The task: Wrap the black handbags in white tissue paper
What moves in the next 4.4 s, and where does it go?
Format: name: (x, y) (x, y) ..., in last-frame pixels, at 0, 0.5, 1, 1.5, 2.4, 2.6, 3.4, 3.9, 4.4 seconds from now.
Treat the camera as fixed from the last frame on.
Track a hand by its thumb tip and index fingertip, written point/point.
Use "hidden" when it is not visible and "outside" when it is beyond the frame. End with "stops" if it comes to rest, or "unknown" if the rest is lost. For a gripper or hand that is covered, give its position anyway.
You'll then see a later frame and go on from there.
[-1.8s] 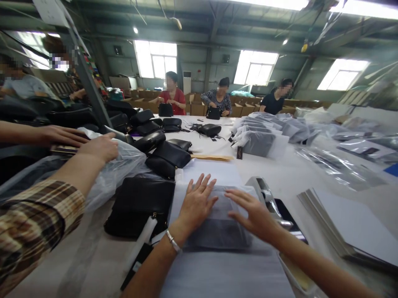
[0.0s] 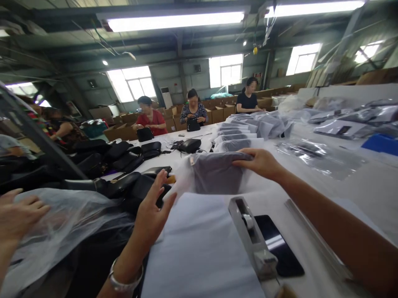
tissue-wrapped black handbag: (218, 172) (244, 161) stops
black handbag with hang tag: (109, 261) (109, 261) (112, 272) (137, 290) (129, 256) (156, 243) (195, 249) (195, 266) (195, 267)
left hand: (174, 195)/(163, 173) (129, 244)/(131, 229) (65, 274)/(80, 267) outside/(88, 278) outside/(101, 284) outside (150, 285)/(159, 263) outside/(170, 261) outside/(171, 262)

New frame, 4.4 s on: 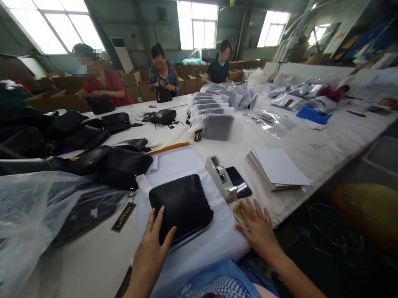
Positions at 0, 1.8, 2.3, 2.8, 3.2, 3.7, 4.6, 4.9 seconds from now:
white tissue paper sheet: (180, 168) (174, 173) (173, 172) (173, 172) (173, 172) (172, 172) (182, 249) (184, 255)
right hand: (238, 220)/(239, 208) (178, 157)/(177, 158) (180, 156)/(178, 154) (180, 155)/(178, 150) (182, 155)/(180, 150) (180, 153)/(179, 156) (194, 178)/(188, 176) (192, 179)/(186, 180)

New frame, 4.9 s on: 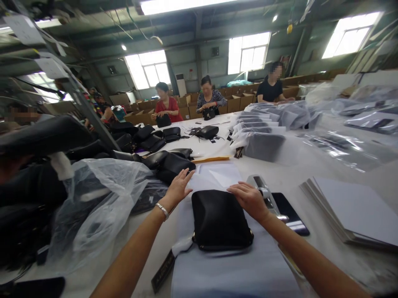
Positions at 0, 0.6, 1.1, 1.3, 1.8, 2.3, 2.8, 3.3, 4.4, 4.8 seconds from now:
white tissue paper sheet: (223, 261) (224, 253) (225, 254) (223, 258) (215, 205) (218, 207) (222, 209) (223, 214) (221, 213) (220, 212)
left hand: (192, 188)/(195, 172) (186, 184)/(187, 176) (198, 180)/(192, 166) (195, 184)/(193, 174) (181, 212)/(185, 207) (200, 227)/(201, 211) (220, 247)/(220, 223) (221, 248)/(221, 226) stops
right hand: (234, 192)/(227, 191) (239, 193)/(232, 191) (242, 190)/(236, 188) (241, 188)/(234, 186) (250, 211)/(240, 207) (251, 223)/(238, 221) (262, 238)/(249, 232) outside/(254, 283) (293, 267)/(290, 255) outside

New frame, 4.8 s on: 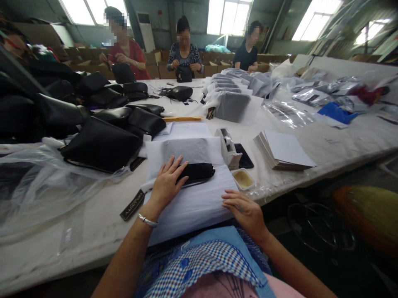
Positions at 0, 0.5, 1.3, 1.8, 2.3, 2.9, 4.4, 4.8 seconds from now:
white tissue paper sheet: (188, 151) (189, 192) (189, 168) (188, 159) (190, 158) (190, 157) (190, 163) (190, 162)
strip of clear tape: hidden hidden hidden hidden hidden hidden (239, 144) (238, 170)
left hand: (187, 177)/(188, 163) (187, 177)/(188, 163) (183, 155)/(186, 154) (180, 156)/(176, 158) (179, 157)/(178, 158) (178, 150)/(177, 146) (189, 161)/(194, 154) (189, 161)/(194, 154)
right hand: (226, 205)/(225, 205) (204, 224)/(203, 198) (201, 161)/(199, 163) (194, 157)/(193, 149) (203, 154)/(197, 152) (199, 147)/(199, 146) (245, 147)/(243, 148) (242, 165)/(240, 168)

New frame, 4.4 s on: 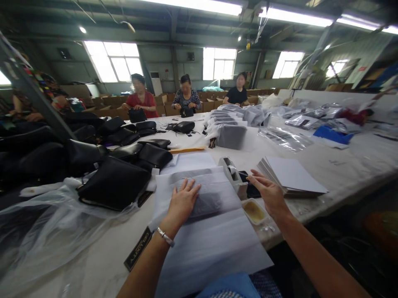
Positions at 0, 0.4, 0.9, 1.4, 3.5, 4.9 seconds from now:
strip of clear tape: (243, 175) (247, 201) (249, 191) hidden hidden hidden
right hand: (249, 178)/(247, 178) (250, 196)/(248, 198) (251, 190)/(250, 192) (271, 192)/(261, 190) unknown

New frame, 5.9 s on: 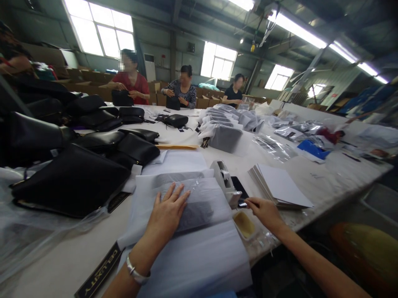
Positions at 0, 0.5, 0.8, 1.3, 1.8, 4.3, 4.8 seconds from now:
white tissue paper sheet: (185, 203) (185, 202) (179, 201) (175, 203) (176, 202) (229, 138) (229, 138)
black handbag with hang tag: (72, 182) (72, 182) (72, 182) (72, 182) (72, 182) (72, 182) (101, 174)
strip of clear tape: (243, 201) (228, 192) (187, 191) (163, 186) (169, 180) hidden hidden
left hand: (183, 202)/(190, 192) (171, 192)/(176, 179) (163, 188)/(167, 176) (160, 191)/(160, 170) (157, 192)/(160, 174) (203, 144)/(200, 132) (71, 166)/(68, 164)
right hand: (246, 201)/(245, 204) (239, 191)/(227, 191) (194, 195)/(193, 195) (166, 189)/(173, 185) (173, 175)/(179, 170) unknown

